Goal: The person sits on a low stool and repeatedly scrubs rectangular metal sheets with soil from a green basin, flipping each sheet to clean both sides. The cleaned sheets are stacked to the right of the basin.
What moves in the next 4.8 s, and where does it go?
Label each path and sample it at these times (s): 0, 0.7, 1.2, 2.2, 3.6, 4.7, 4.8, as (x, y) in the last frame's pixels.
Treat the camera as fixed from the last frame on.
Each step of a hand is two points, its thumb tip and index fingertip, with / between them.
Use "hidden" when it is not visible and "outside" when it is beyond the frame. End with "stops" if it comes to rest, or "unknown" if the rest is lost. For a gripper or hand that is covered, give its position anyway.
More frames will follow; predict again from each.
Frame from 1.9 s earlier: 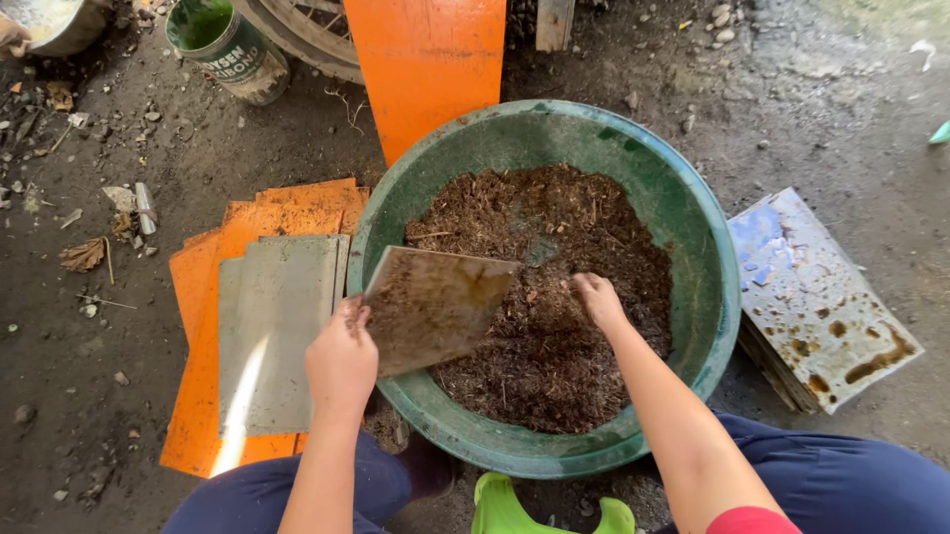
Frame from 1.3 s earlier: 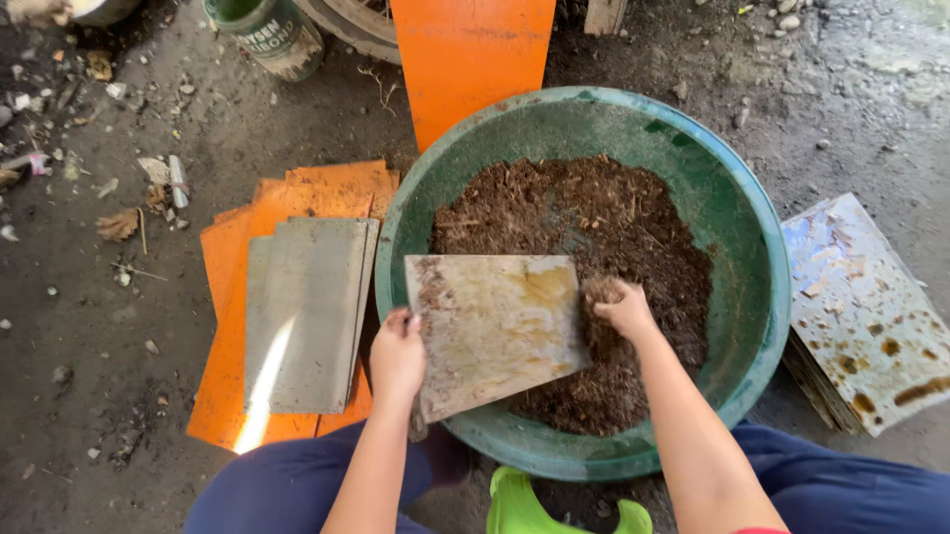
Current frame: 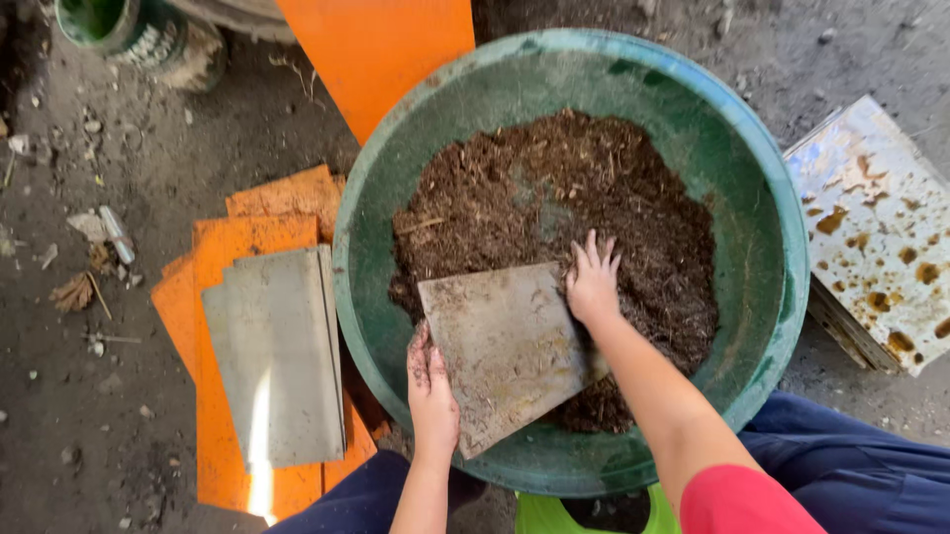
rectangular metal sheet: (505, 350) (496, 341) (498, 330) (501, 329) (519, 312) (498, 352) (498, 355)
left hand: (430, 348)/(423, 326) (431, 334)/(427, 312) (427, 320)/(420, 298) (429, 326)/(427, 302) (437, 309)/(466, 293) (474, 372)/(452, 341) (468, 379)/(452, 351)
right hand: (566, 270)/(572, 241) (533, 318)/(523, 288) (477, 335)/(472, 301) (589, 307)/(593, 290) (482, 351)/(477, 326) (560, 269)/(556, 259) (560, 279)/(556, 265)

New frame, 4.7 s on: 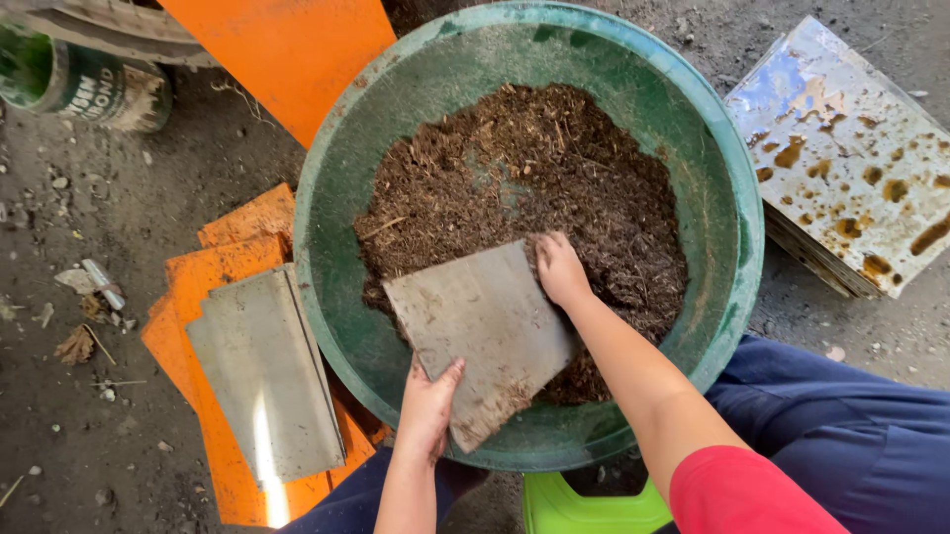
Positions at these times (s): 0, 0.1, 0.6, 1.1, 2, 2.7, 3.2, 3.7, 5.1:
rectangular metal sheet: (481, 338) (481, 341) (428, 367) (398, 373) (220, 376) (428, 247) (444, 197) (263, 240) (262, 382)
left hand: (459, 362)/(435, 334) (454, 369)/(437, 345) (401, 416)/(377, 390) (366, 444)/(333, 415) (174, 446)/(123, 394) (391, 270)/(373, 240) (416, 228)/(382, 209) (204, 253)/(149, 234) (226, 293)/(215, 298)
right hand: (534, 244)/(529, 234) (537, 254)/(531, 241) (444, 281)/(435, 265) (507, 257)/(504, 236) (542, 241)/(554, 213) (575, 264)/(581, 240) (561, 270)/(565, 251) (560, 294)/(544, 261) (897, 244)/(891, 244)

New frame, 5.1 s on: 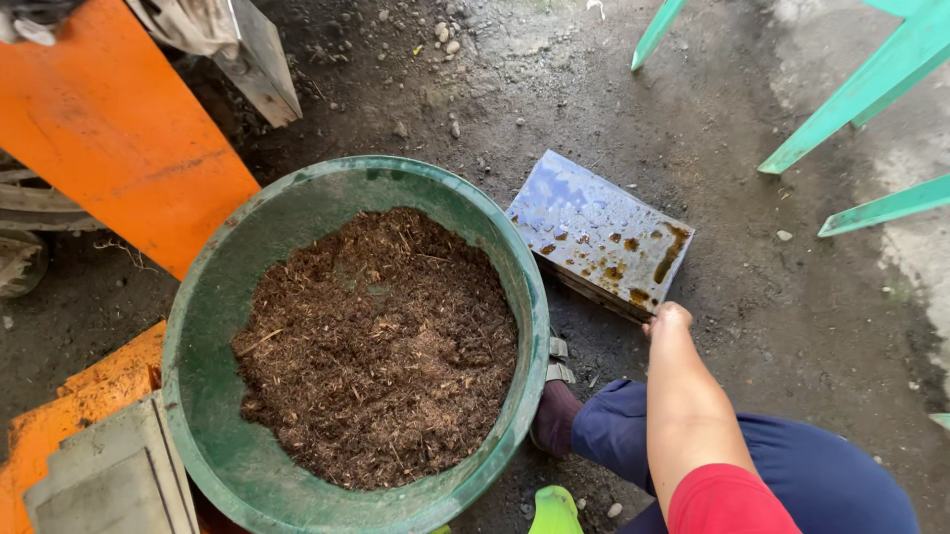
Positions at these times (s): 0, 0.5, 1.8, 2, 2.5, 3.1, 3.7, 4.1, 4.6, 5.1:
stained rectangular metal sheet: (601, 231) (601, 234) (624, 187) (635, 132) (346, 255) (225, 387) (131, 468) (124, 448) (266, 396) (335, 399)
left hand: (78, 447)/(63, 457) (33, 437)/(23, 464) (52, 403)/outside (109, 387)/(64, 352) (143, 358)/(154, 343) (127, 448)/(137, 450) outside (31, 519)/(33, 518) (207, 430)/(206, 439) (275, 429)/(263, 435)
right hand: (662, 294)/(659, 295) (665, 299)/(661, 302) (703, 198)/(691, 199) (735, 156)/(727, 156) (488, 242)/(475, 240) (378, 348)/(384, 341) (333, 414)/(308, 370) (383, 443)/(354, 412) (405, 368)/(409, 314) (288, 414)/(315, 381)

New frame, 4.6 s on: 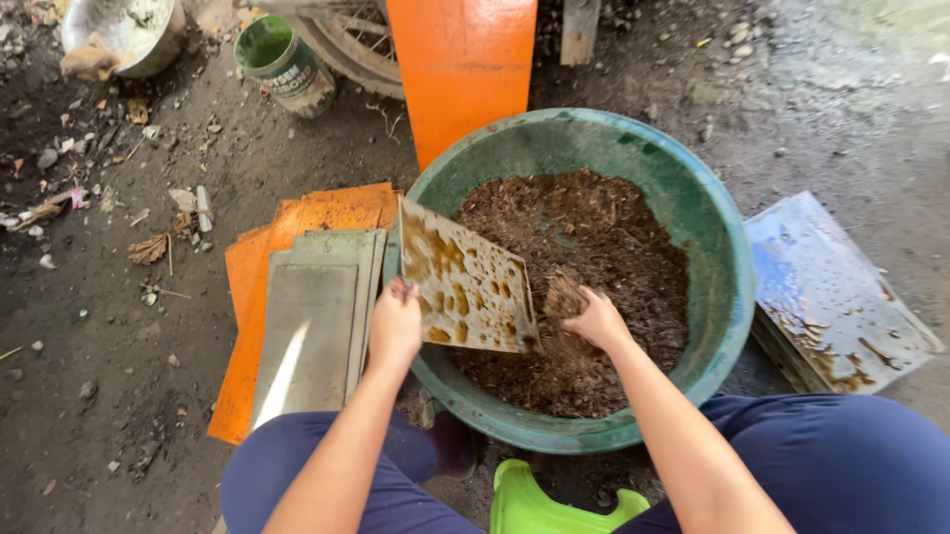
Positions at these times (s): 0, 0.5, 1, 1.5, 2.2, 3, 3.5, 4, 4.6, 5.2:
stained rectangular metal sheet: (465, 285) (502, 318) (487, 327) (502, 321) (506, 335) (525, 322) (502, 313) (509, 307) (514, 307) (500, 319)
left hand: (414, 286)/(405, 293) (452, 314)/(434, 314) (464, 327)/(425, 324) (484, 335)/(458, 336) (490, 383)/(458, 354) (536, 368)/(475, 332) (474, 305)/(442, 311) (472, 291)/(451, 296) (471, 291)/(450, 304) (463, 321)/(443, 311)
right hand: (560, 327)/(582, 283) (478, 308)/(497, 294) (548, 331)/(568, 324) (534, 317)/(542, 308) (556, 281)/(572, 277) (487, 266)/(495, 243) (514, 359)/(511, 340) (469, 279)/(484, 261) (490, 362)/(498, 339) (480, 335)/(493, 311)

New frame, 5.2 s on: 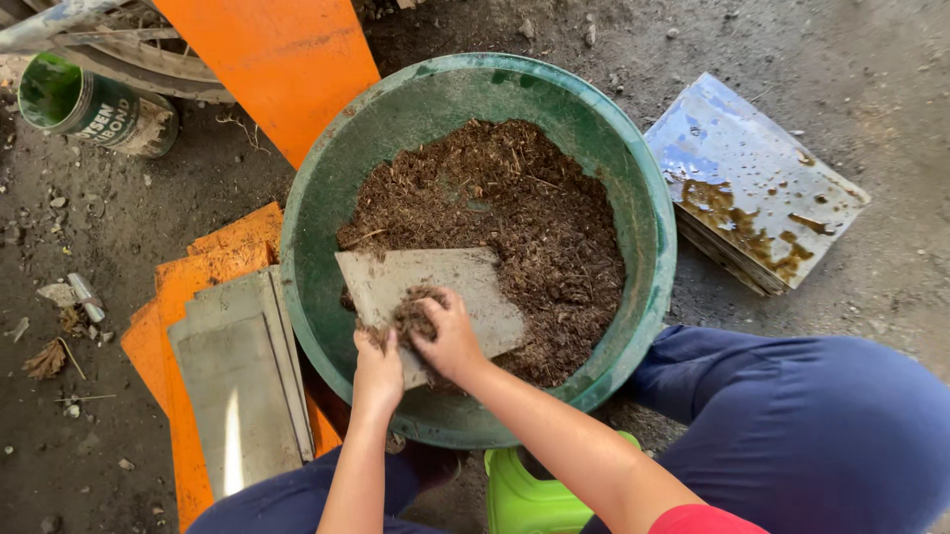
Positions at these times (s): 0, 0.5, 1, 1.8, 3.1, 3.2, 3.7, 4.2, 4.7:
stained rectangular metal sheet: (430, 309) (434, 323) (476, 330) (508, 355) (493, 329) (489, 330) (490, 323) (492, 319) (491, 311)
left hand: (390, 327)/(369, 321) (419, 354)/(389, 334) (441, 386)/(425, 355) (489, 418)/(474, 395) (417, 372)/(445, 353) (416, 377)/(410, 359) (397, 368)/(415, 337) (391, 371)/(425, 325) (385, 357)/(423, 313)
right hand: (413, 334)/(419, 304) (509, 311)/(514, 288) (549, 240)/(563, 226) (543, 259)/(534, 238) (523, 317)/(522, 294) (553, 292)/(558, 274) (431, 291)/(423, 277) (490, 363)/(473, 352) (472, 365)/(472, 347)

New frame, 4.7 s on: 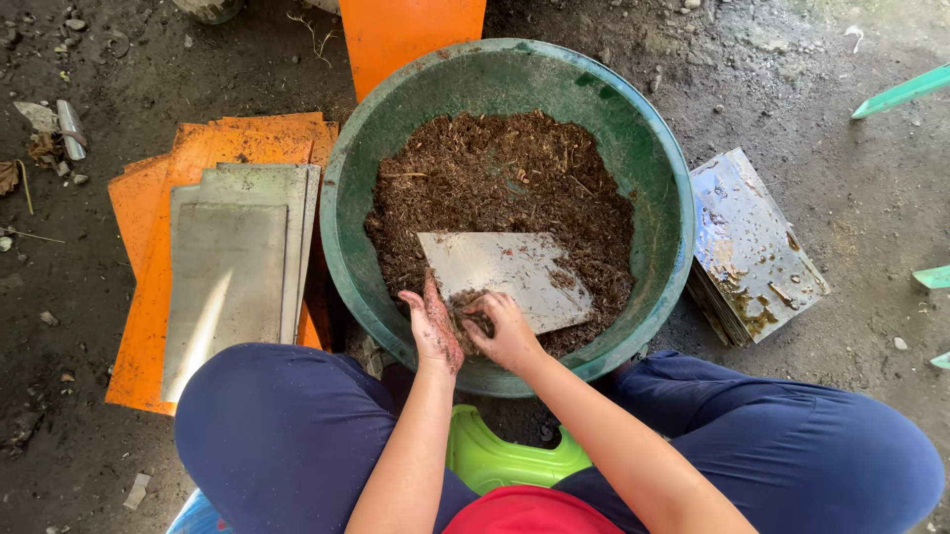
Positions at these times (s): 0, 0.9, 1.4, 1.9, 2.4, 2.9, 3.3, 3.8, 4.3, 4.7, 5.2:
stained rectangular metal sheet: (503, 285) (500, 295) (497, 314) (493, 291) (504, 270) (524, 251) (530, 262) (429, 306) (389, 327) (416, 311) (491, 304)
left hand: (396, 291)/(434, 267) (446, 296)/(428, 282) (417, 317)/(413, 307) (426, 289)/(424, 275) (444, 253)/(437, 238) (503, 273)/(460, 226) (485, 285)/(474, 271) (390, 306)/(384, 303) (352, 342)/(339, 341) (379, 311)/(373, 315) (433, 283)/(430, 279)
right hand: (468, 329)/(473, 313) (509, 276)/(516, 271) (493, 263)/(495, 260) (512, 298)/(525, 294) (532, 324)/(516, 284) (584, 266)/(554, 245) (610, 211)/(589, 191) (501, 253)/(509, 222) (461, 277)/(461, 240) (506, 310)/(501, 279) (545, 245)/(558, 213)

